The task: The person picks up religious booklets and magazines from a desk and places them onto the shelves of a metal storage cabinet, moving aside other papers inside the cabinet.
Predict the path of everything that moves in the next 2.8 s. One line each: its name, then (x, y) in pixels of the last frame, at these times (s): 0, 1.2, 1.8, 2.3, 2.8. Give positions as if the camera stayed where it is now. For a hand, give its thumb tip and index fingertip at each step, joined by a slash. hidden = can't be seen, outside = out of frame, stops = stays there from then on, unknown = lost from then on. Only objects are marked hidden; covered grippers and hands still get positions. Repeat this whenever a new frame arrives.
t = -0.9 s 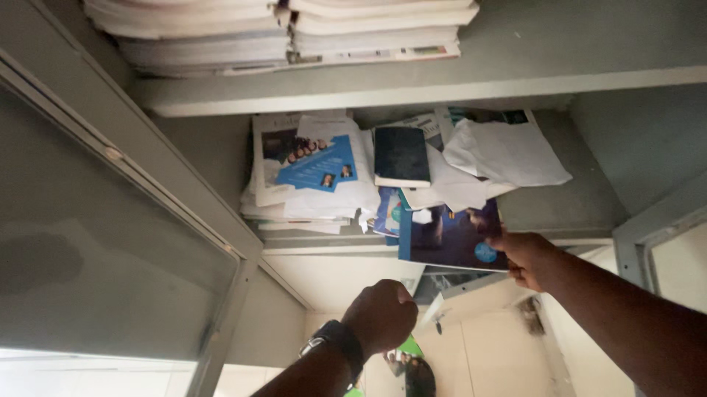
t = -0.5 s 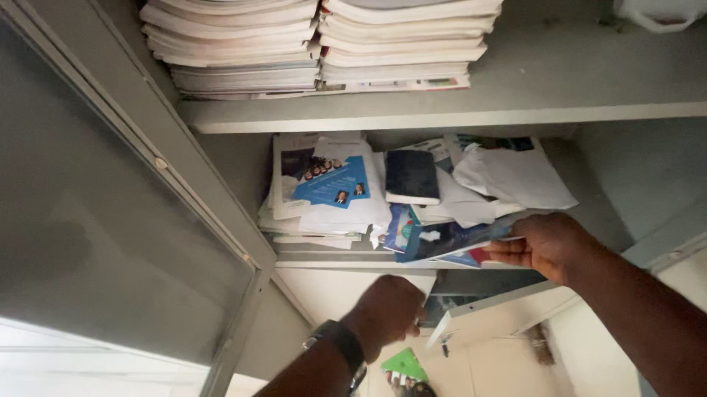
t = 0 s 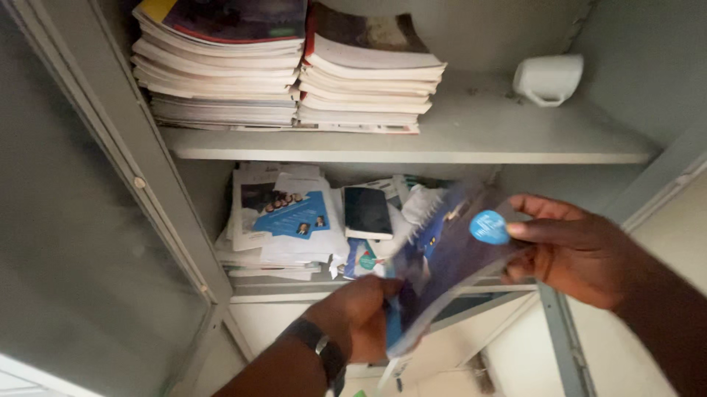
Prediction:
dark blue Friend magazine: (447, 256) (288, 32) outside outside hidden
left hand: (399, 281)/(416, 296) (209, 55)/(211, 55) (209, 34)/outside (224, 61)/(173, 1) (282, 199)/(255, 149)
right hand: (509, 228)/(495, 223) (387, 57)/(388, 78) (250, 28)/outside (258, 33)/(279, 4) (318, 168)/(326, 138)

